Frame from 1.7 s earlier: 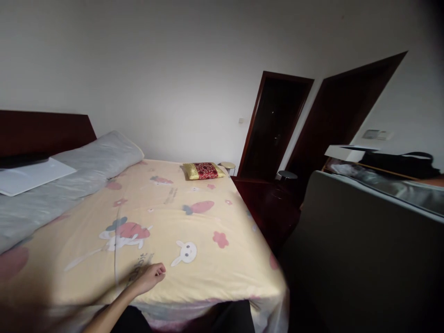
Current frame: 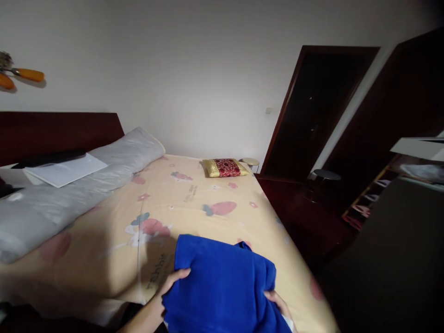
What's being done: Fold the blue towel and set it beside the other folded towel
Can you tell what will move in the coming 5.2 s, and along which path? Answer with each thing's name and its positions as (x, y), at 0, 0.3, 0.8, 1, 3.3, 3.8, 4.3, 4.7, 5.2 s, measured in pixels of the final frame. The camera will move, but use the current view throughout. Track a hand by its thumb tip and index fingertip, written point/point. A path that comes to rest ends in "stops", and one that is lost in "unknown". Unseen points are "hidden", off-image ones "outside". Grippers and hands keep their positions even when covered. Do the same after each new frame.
blue towel: hidden hidden hidden hidden (110, 202) (227, 282) (225, 281) (221, 294) (214, 293)
stack of blue towels: (222, 285) hidden hidden hidden (134, 229) stops
right hand: (263, 289)/(256, 295) (256, 284)/(245, 266) (253, 285)/(241, 271) (250, 286)/(239, 274) unknown

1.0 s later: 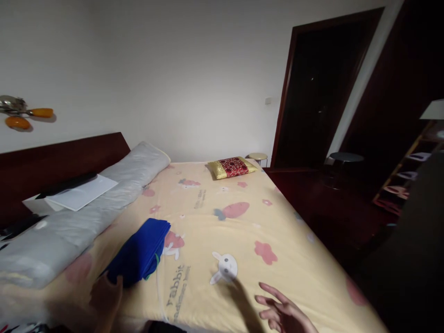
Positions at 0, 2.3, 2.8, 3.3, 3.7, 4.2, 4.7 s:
blue towel: hidden (117, 225) (248, 297) (246, 297) (243, 312) (234, 312) (259, 285)

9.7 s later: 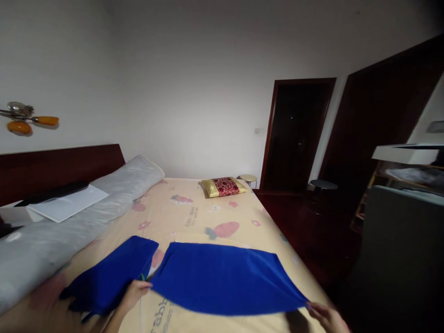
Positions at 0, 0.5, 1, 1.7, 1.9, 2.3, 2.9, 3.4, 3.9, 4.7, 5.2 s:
blue towel: (222, 277) (224, 295) stops
left hand: (155, 289)/(153, 289) (138, 314)/(133, 319) (159, 285)/(160, 282) (223, 285)/(227, 270) (220, 279)/(224, 264) (173, 263)/(169, 254) (203, 283)/(203, 268) (177, 310)/(175, 294) (182, 305)/(180, 288) (178, 314)/(172, 298) (217, 314)/(218, 293)

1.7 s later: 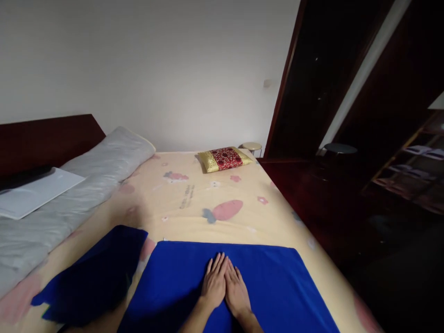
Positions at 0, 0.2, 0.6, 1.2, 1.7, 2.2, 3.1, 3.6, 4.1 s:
left hand: (223, 274)/(228, 257) (221, 267)/(224, 251) (167, 251)/(162, 241) (201, 273)/(200, 256) (172, 304)/(170, 285) (177, 301)/(174, 280) (173, 307)/(167, 289) (218, 301)/(219, 279) (167, 289)/(166, 271)
right hand: (224, 279)/(221, 261) (229, 274)/(227, 256) (285, 272)/(290, 256) (235, 279)/(237, 262) (279, 312)/(285, 292) (272, 303)/(277, 285) (271, 319)/(271, 296) (224, 300)/(221, 282) (273, 294)/(278, 279)

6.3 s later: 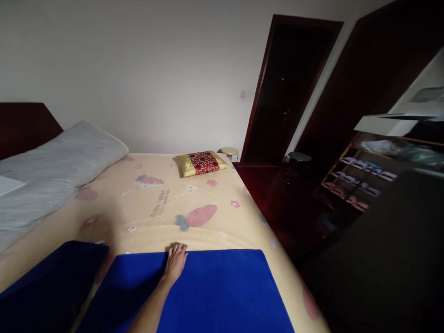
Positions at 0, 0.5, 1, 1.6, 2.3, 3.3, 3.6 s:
blue towel: (191, 292) (192, 285) (185, 298) outside outside outside outside
left hand: (186, 252)/(189, 246) (189, 252)/(191, 252) (149, 242)/(150, 246) outside/(67, 317) outside outside outside

